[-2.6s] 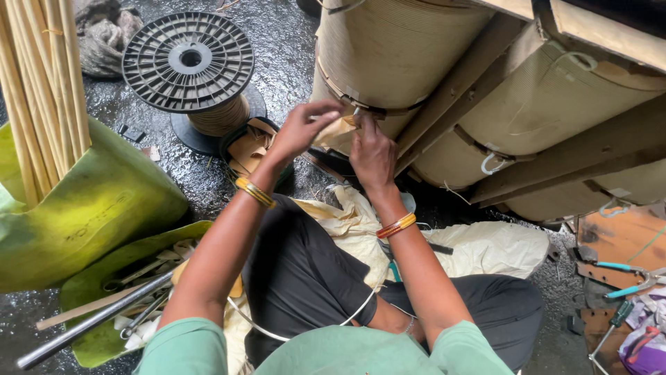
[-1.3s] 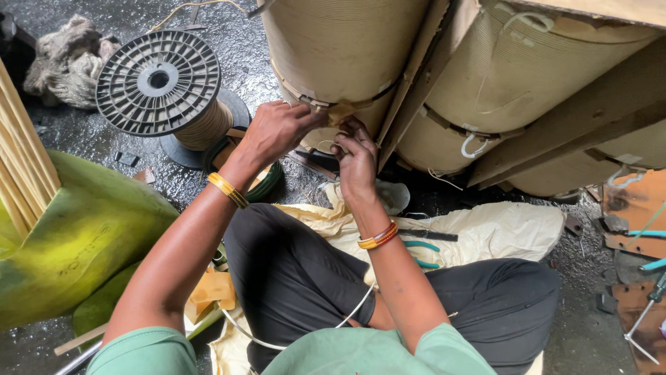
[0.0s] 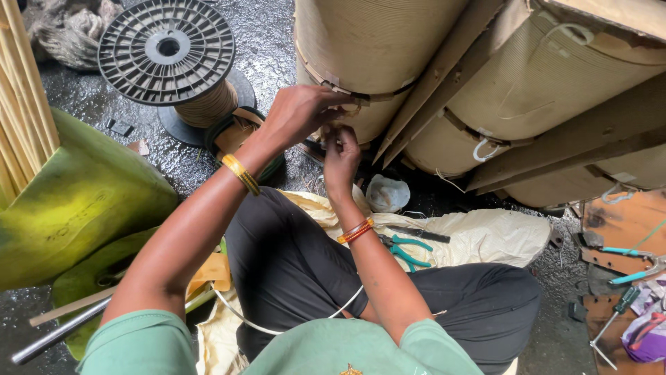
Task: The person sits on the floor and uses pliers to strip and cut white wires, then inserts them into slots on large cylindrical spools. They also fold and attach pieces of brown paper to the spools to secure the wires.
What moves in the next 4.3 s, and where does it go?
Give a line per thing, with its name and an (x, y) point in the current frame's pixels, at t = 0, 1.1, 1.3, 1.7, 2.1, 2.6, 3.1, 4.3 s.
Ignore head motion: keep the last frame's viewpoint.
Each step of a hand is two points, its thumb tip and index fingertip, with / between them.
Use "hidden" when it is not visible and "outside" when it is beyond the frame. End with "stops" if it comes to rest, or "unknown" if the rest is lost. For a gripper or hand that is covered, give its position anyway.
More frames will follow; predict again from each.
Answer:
small brown paper piece: (341, 112) (327, 119) (326, 120) (348, 105) (351, 102) (339, 105) stops
left hand: (336, 116)/(343, 101) (315, 116)/(319, 134) (324, 113)/(335, 103) (346, 117)/(352, 104) (344, 110)/(345, 105) (342, 114)/(340, 106) (338, 118)/(335, 127) (340, 106)/(340, 107)
right hand: (327, 129)/(327, 130) (337, 126)/(333, 113) (340, 128)/(332, 115) (363, 109)/(365, 102) (374, 126)/(370, 103) (357, 134)/(349, 102) (348, 124)/(346, 110) (352, 131)/(353, 109)

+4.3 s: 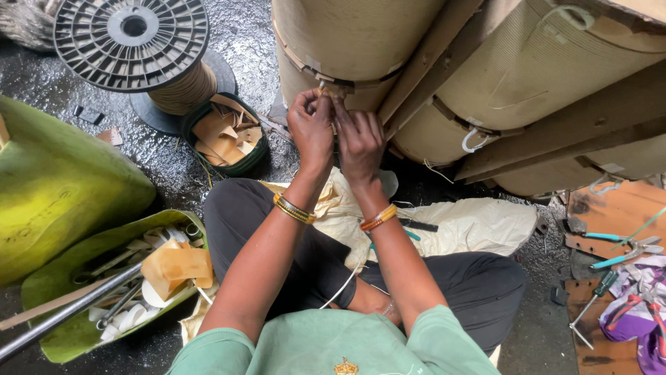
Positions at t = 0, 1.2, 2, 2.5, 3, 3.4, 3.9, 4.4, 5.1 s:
long flat brown paper strip: hidden hidden (182, 256) (237, 232) (246, 218) (257, 230) (290, 237) (63, 279) outside
folded brown paper bundle: (177, 269) (177, 269) (177, 269) (177, 269) (177, 269) (177, 269) (177, 269) (177, 269) (151, 267)
right hand: (337, 119)/(338, 96) (357, 208)/(356, 183) (206, 253)/(187, 216) (295, 185)/(287, 173) (311, 169)/(308, 167) (342, 179)/(342, 178) (343, 200)/(342, 196) (262, 220)/(256, 204) (202, 272)/(179, 230)

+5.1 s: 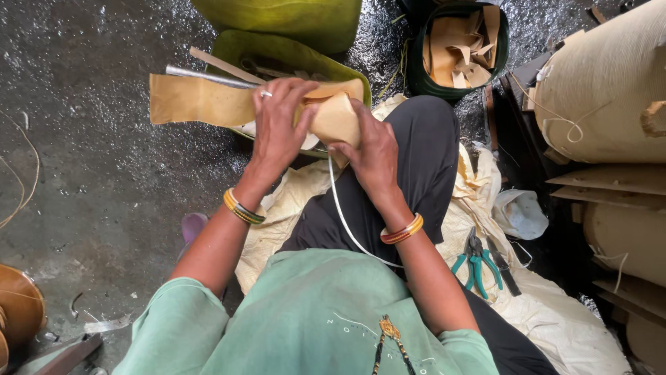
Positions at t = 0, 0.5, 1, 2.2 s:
folded brown paper bundle: (335, 115) (339, 111) (335, 130) (333, 133)
left hand: (313, 107)/(310, 84) (338, 106)/(337, 74) (410, 172)/(410, 99) (349, 109)/(340, 107)
right hand: (334, 147)/(355, 100) (345, 139)/(373, 99) (431, 134)/(424, 117) (394, 155)/(405, 134)

